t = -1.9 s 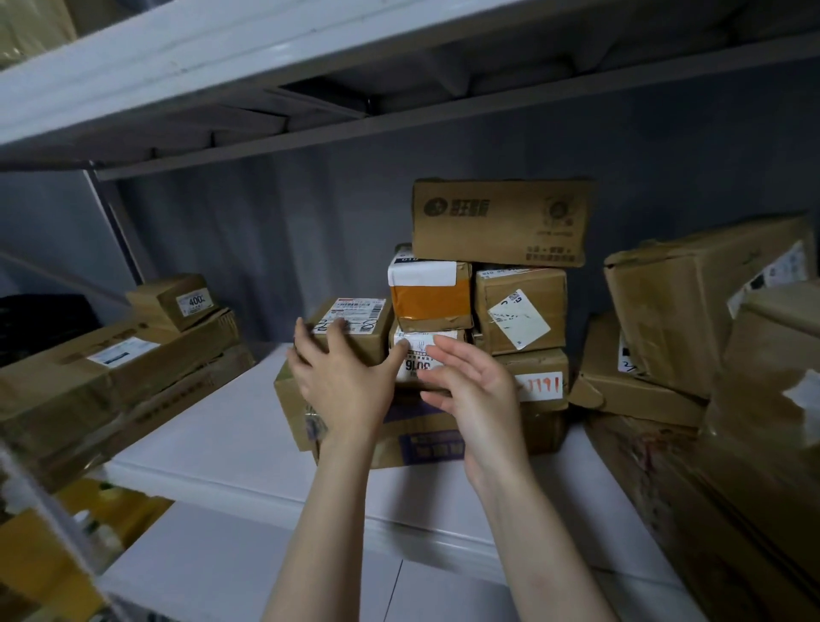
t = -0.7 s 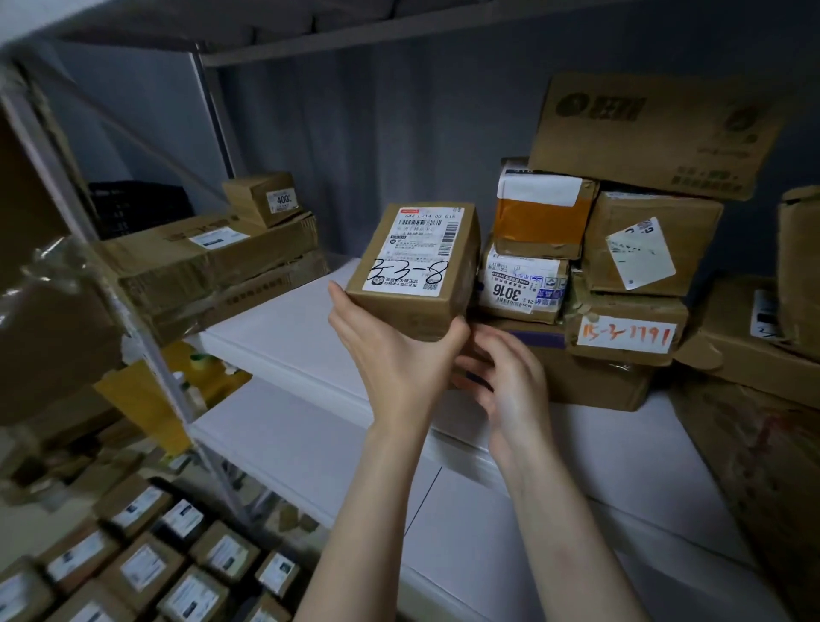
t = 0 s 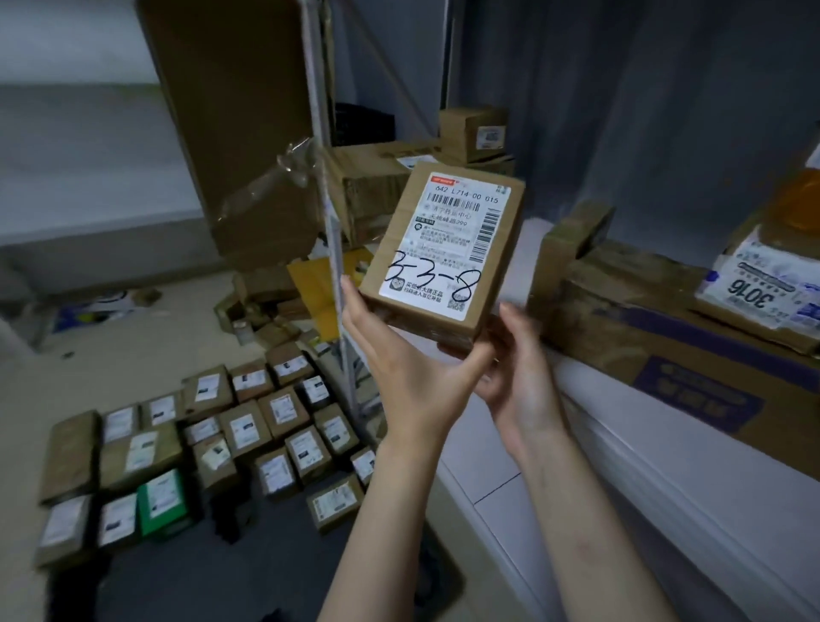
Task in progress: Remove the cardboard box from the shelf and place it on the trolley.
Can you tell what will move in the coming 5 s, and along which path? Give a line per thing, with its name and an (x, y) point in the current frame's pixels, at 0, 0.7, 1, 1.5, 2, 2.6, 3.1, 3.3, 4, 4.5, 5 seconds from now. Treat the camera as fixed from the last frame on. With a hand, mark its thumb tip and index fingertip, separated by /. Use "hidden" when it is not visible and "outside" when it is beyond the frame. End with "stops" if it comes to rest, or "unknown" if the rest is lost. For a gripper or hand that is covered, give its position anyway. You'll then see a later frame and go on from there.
small cardboard box marked 3-3-8: (443, 253) (193, 351) (62, 406) (58, 497) (199, 517) (241, 532) (246, 529) (242, 530) (240, 517) (236, 514) (234, 511)
left hand: (490, 329)/(349, 274) (210, 430)/(49, 410) (51, 491)/outside (61, 545)/outside (212, 533)/(152, 546) (233, 548)/(220, 556) (242, 547)/(222, 544) (243, 546)/(221, 539) (240, 529)/(225, 521) (241, 540)/(223, 538) (239, 531)/(220, 515)
right hand: (493, 299)/(464, 292) (158, 429)/(184, 401) (17, 489)/(30, 469) (25, 546)/(47, 533) (205, 528)/(205, 530) (251, 536)/(256, 540) (265, 549)/(265, 532) (260, 548)/(256, 529) (252, 532)/(251, 519) (249, 542)/(248, 528) (249, 534)/(238, 507)

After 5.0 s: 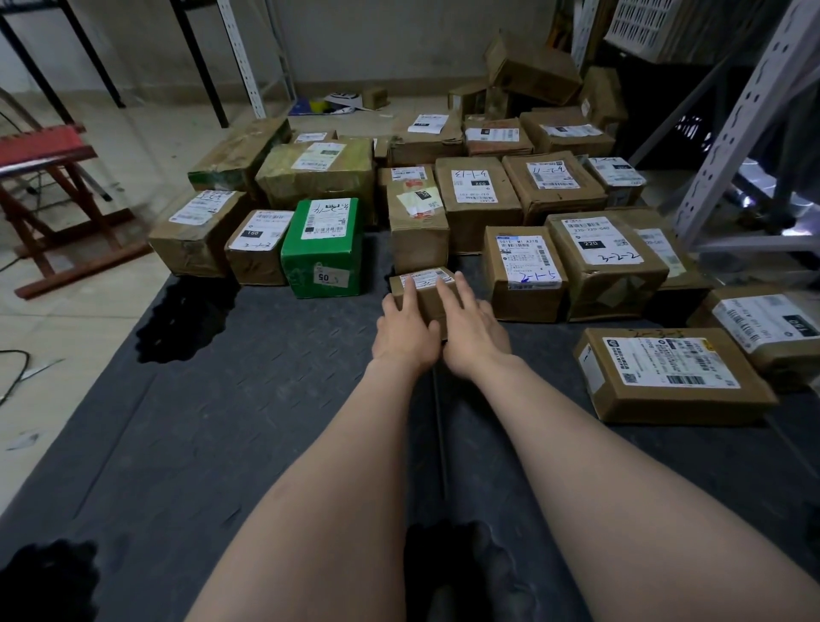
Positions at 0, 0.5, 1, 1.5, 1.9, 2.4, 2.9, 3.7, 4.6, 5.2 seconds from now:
small cardboard box marked 3-3-8: (427, 295) (432, 282) (443, 297) (457, 297) (448, 306) (431, 303) (392, 303) (420, 296) (412, 278) (414, 286)
left hand: (432, 321)/(406, 276) (430, 306)/(407, 297) (427, 309)/(409, 312) (430, 306)/(422, 311) (432, 312)/(411, 314) (410, 304)/(396, 306) (393, 304)/(358, 319) (387, 290)/(332, 290) (385, 283)/(373, 291) (391, 298)/(375, 287)
right hand: (448, 338)/(442, 274) (443, 318)/(453, 286) (446, 315)/(471, 318) (463, 305)/(482, 300) (459, 298)/(471, 308) (445, 305)/(446, 312) (431, 298)/(435, 281) (449, 309)/(470, 286) (453, 287)/(464, 281) (449, 303)/(469, 289)

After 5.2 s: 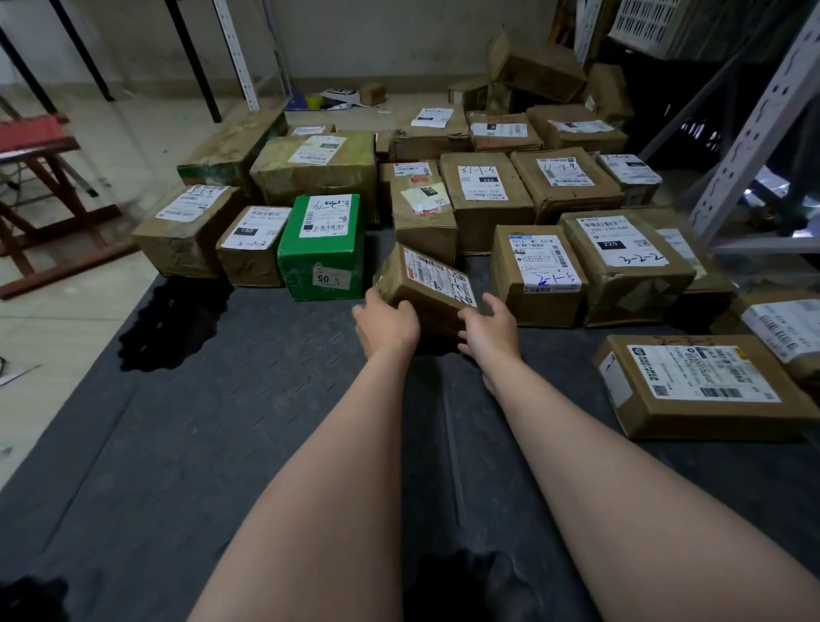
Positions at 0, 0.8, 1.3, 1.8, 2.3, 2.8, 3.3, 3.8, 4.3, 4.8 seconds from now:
small cardboard box marked 3-3-8: (427, 290) (404, 295) (299, 335) (243, 331) (230, 303) stops
left hand: (397, 302)/(380, 289) (332, 274)/(341, 305) (234, 297)/(231, 335) (209, 319)/(193, 347) (238, 315)/(165, 309) (499, 180)/(435, 159) unknown
right hand: (461, 307)/(480, 292) (476, 280)/(473, 295) (325, 334)/(326, 335) (267, 334)/(269, 339) (267, 335)/(258, 340) (534, 211)/(512, 242) unknown

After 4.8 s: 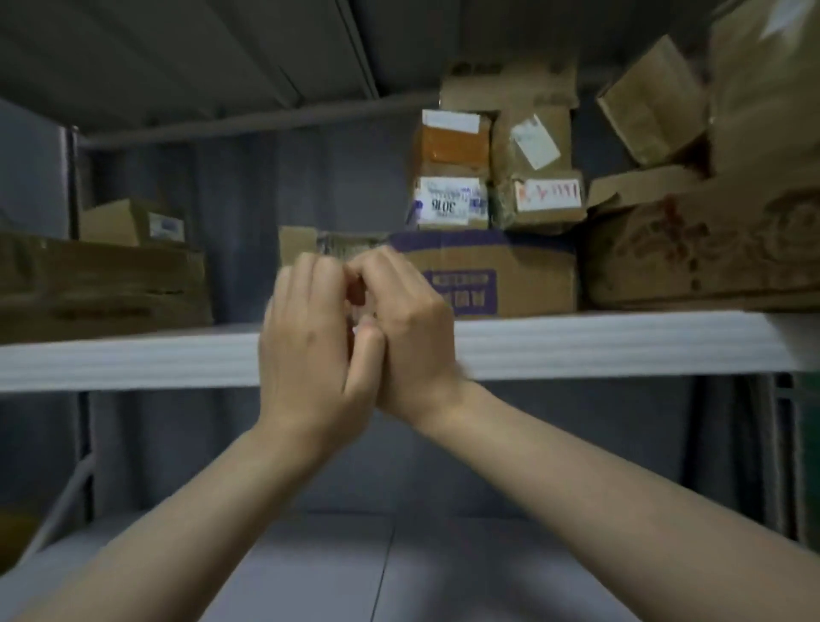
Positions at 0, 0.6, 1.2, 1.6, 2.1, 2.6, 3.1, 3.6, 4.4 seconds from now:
long taped cardboard box with blue-marked label: (769, 90) (769, 90) (769, 90) outside outside outside hidden hidden hidden
left hand: (360, 313)/(352, 305) outside outside outside/(737, 27) outside unknown
right hand: (354, 289)/(354, 295) (514, 61)/(519, 34) outside outside outside outside unknown

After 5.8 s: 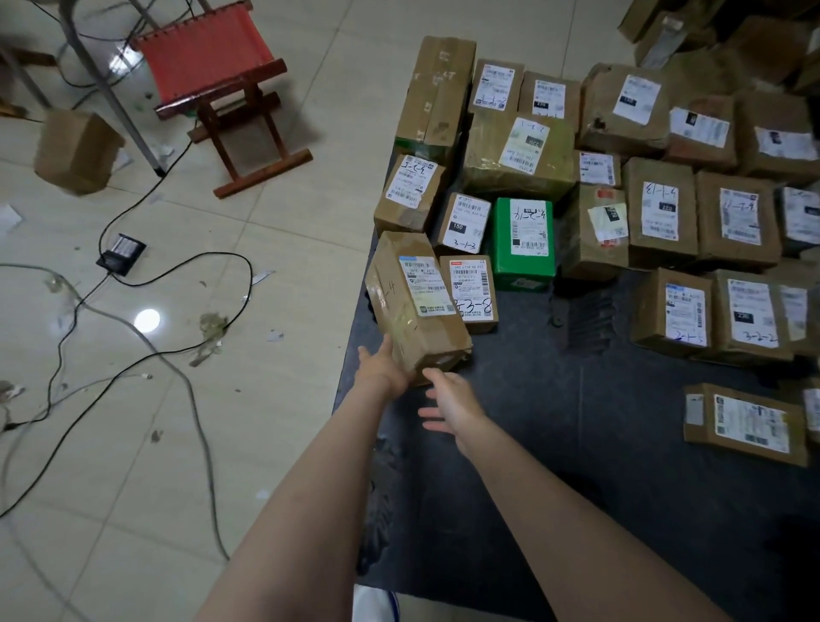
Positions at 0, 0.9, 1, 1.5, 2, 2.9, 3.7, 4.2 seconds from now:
long taped cardboard box with blue-marked label: (416, 305) (394, 298) (398, 293) (396, 284) (406, 274) hidden hidden hidden
left hand: (414, 366)/(383, 331) (407, 349)/(412, 353) (401, 339)/(401, 345) (402, 326)/(386, 326) (447, 302)/(426, 299) unknown
right hand: (424, 368)/(427, 372) (418, 352)/(409, 355) (407, 346)/(401, 351) (408, 345)/(401, 345) (492, 307)/(482, 307) unknown

